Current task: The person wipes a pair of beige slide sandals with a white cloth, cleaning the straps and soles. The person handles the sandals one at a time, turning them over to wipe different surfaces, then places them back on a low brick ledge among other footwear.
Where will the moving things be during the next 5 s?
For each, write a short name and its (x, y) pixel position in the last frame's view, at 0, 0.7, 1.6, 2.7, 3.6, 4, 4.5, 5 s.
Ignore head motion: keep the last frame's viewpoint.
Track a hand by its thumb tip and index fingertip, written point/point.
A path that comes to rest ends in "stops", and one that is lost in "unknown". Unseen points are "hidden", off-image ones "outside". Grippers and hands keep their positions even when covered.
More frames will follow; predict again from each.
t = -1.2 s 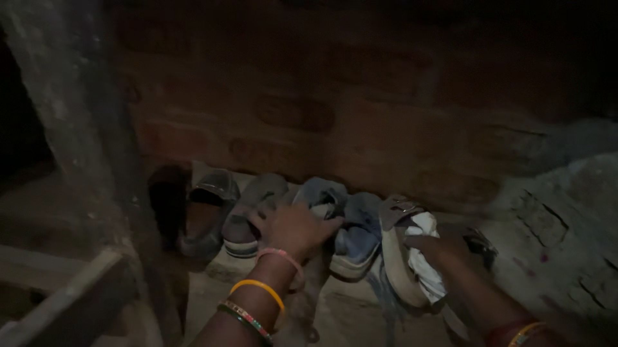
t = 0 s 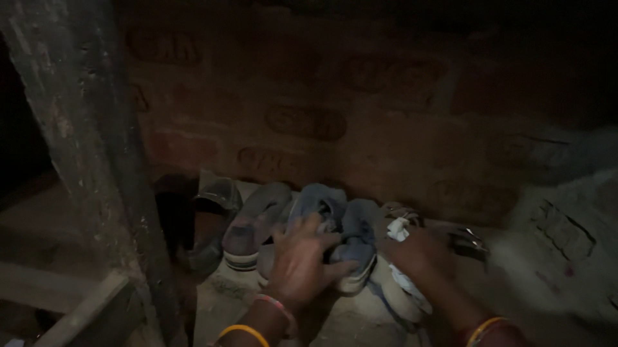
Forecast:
white cloth: (400, 253) (336, 240) (422, 288) (404, 274) (402, 262) (367, 267) (366, 288) (331, 324)
beige slide sandal: (399, 270) (335, 252) (339, 245) (346, 253) (349, 255) (340, 255) (339, 252) (342, 262)
beige slide sandal: (462, 258) (391, 253) (392, 278) (392, 258) (398, 259) (398, 251) (397, 255) (398, 267)
blue sneaker: (314, 222) (254, 209) (251, 218) stops
blue sneaker: (356, 243) (296, 231) stops
grey canvas shoe: (255, 226) (211, 226) stops
left hand: (351, 269)/(341, 239) (284, 251)/(270, 222) (362, 294)/(348, 294) (387, 325)/(384, 276) (383, 314)/(379, 278) (373, 317)/(368, 280) (362, 299)/(363, 274) (383, 237)/(377, 261)
right hand: (382, 242)/(399, 243) (318, 221)/(340, 229) (389, 267)/(411, 249) (390, 257)/(402, 252) (387, 239)/(400, 237) (364, 268)/(375, 249) (371, 275)/(374, 269) (352, 319)/(345, 294)

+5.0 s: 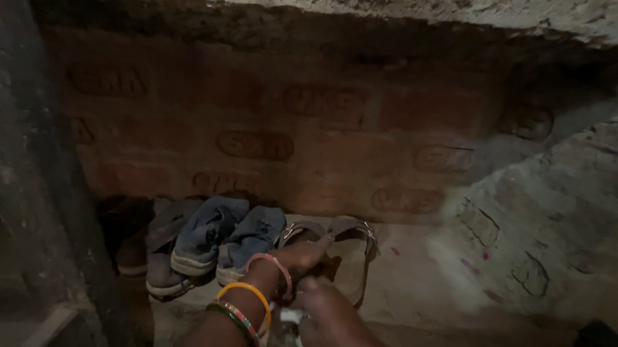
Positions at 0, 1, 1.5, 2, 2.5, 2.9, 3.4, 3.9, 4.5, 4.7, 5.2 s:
white cloth: (288, 323) (360, 261) (356, 257) (361, 256) (361, 257) (355, 252) (337, 248) (329, 239) (330, 237) (330, 249) (336, 246)
beige slide sandal: (297, 265) (299, 267) (296, 253) (302, 251) stops
beige slide sandal: (349, 262) (344, 271) (343, 263) (349, 254) (343, 253) (346, 253) (352, 248) (358, 251) (356, 253) stops
left hand: (331, 237)/(330, 260) (309, 328)/(304, 272) (312, 304)/(318, 264) (336, 293)/(338, 263) (342, 298)/(337, 263) (346, 298)/(336, 263) (343, 299)/(330, 262) (323, 265)/(323, 251) (316, 264)/(306, 225) (330, 283)/(319, 246) (329, 281)/(312, 232)
right hand: (307, 315)/(299, 294) (347, 248)/(365, 247) (347, 257)/(352, 243) (355, 258)/(366, 225) (353, 259)/(356, 221) (359, 255)/(358, 221) (351, 260)/(347, 234) (323, 256)/(330, 229) (333, 250)/(337, 228) (334, 258)/(335, 239) (334, 255)/(342, 236)

